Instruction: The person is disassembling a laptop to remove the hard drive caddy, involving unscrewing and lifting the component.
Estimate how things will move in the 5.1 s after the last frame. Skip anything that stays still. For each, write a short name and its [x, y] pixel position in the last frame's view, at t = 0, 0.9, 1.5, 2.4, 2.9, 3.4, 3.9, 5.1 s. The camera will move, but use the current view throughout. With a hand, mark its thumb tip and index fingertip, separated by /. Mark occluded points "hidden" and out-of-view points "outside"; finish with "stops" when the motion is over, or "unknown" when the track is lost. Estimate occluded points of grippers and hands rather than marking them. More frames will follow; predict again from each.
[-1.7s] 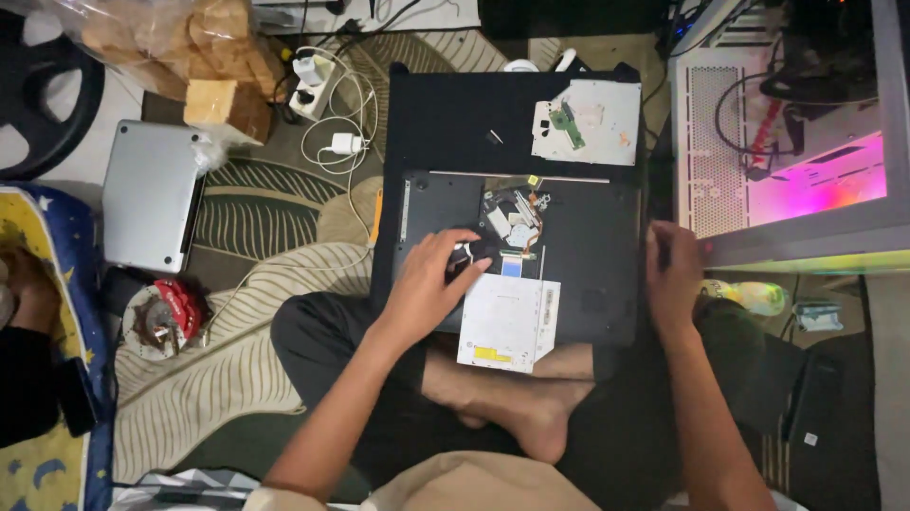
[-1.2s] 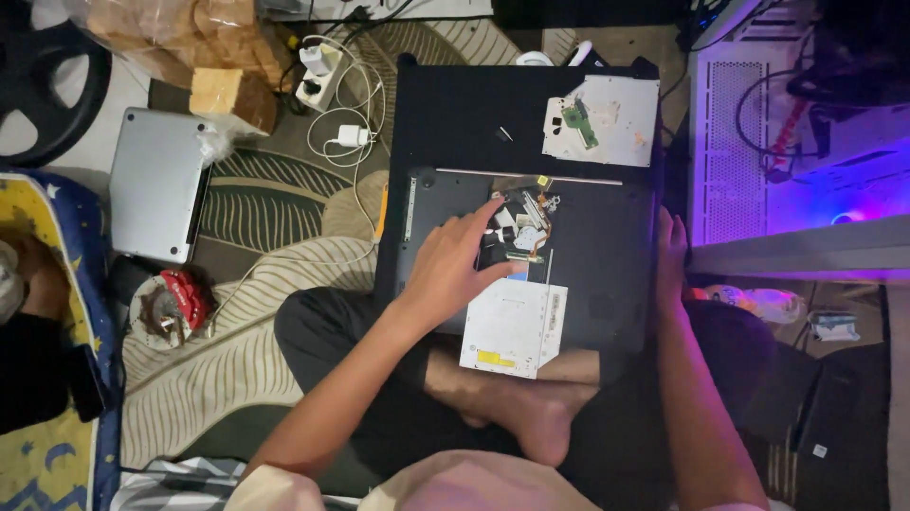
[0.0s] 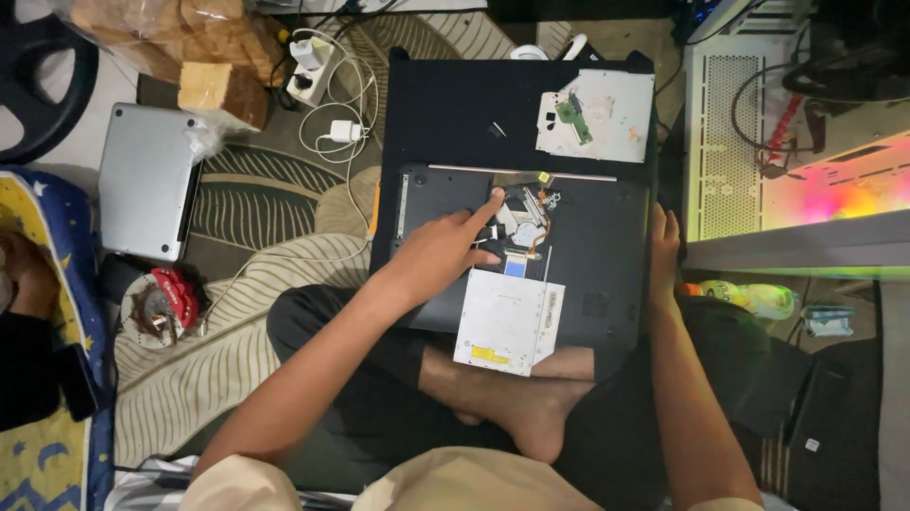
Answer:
left hand: [497, 261]/[501, 196] [494, 262]/[512, 207] [513, 218]/[494, 177] [497, 208]/[493, 176] [500, 216]/[490, 183] [508, 220]/[488, 198] [488, 255]/[497, 224] [505, 257]/[512, 209]
right hand: [637, 227]/[652, 198] [652, 214]/[669, 211] [639, 216]/[664, 209] [639, 229]/[658, 215] [648, 213]/[669, 217] [649, 230]/[648, 205] [641, 214]/[665, 216] [652, 227]/[645, 204]

